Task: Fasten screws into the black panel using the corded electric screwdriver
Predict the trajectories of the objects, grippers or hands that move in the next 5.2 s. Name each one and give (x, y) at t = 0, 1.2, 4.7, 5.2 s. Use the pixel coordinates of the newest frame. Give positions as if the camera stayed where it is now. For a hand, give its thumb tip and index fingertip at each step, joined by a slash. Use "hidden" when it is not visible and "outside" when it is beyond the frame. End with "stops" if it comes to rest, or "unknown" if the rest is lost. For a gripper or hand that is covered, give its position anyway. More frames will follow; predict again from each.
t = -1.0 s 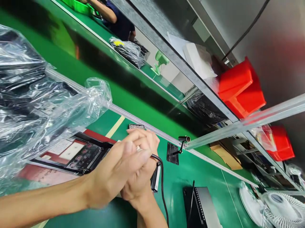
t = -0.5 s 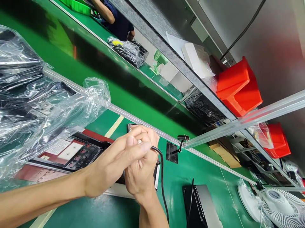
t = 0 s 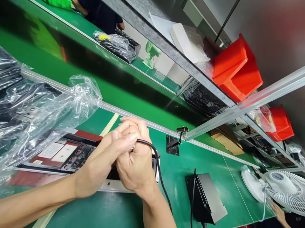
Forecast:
yellow corded electric screwdriver: (132, 151) (129, 149) (126, 147) (126, 147)
right hand: (113, 134)/(115, 145) (114, 135)/(118, 122) (120, 136)/(116, 141) (112, 135)/(115, 141)

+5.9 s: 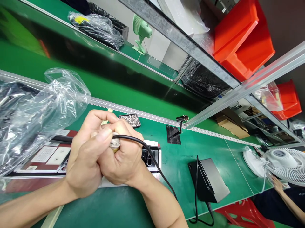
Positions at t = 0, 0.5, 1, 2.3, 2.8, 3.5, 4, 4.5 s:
right hand: (94, 137)/(101, 139) (95, 136)/(100, 141) (95, 136)/(101, 142) (90, 137)/(98, 141) (90, 137)/(99, 143) (94, 137)/(102, 145) stops

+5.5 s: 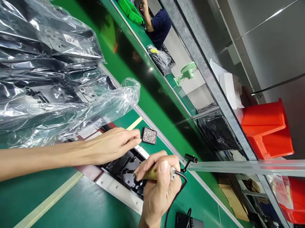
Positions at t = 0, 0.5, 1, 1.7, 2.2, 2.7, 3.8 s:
yellow corded electric screwdriver: (156, 174) (151, 174) (151, 174) (149, 173) (149, 174) (146, 171) (145, 171)
right hand: (163, 160)/(152, 174) (171, 163)/(161, 178) (171, 162)/(162, 178) (168, 163)/(158, 179) (169, 165)/(158, 180) (165, 158)/(156, 177) (164, 157)/(155, 176)

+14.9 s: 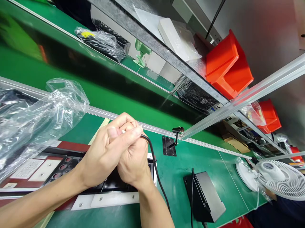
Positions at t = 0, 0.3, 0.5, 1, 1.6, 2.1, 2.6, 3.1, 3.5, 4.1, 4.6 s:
right hand: (106, 132)/(114, 145) (110, 129)/(114, 145) (111, 129)/(114, 145) (110, 129)/(114, 145) (108, 128)/(116, 145) (107, 129)/(114, 144) (107, 130)/(115, 144) (109, 130)/(115, 142) (109, 131)/(113, 142) (111, 131)/(116, 139) (109, 132)/(115, 138)

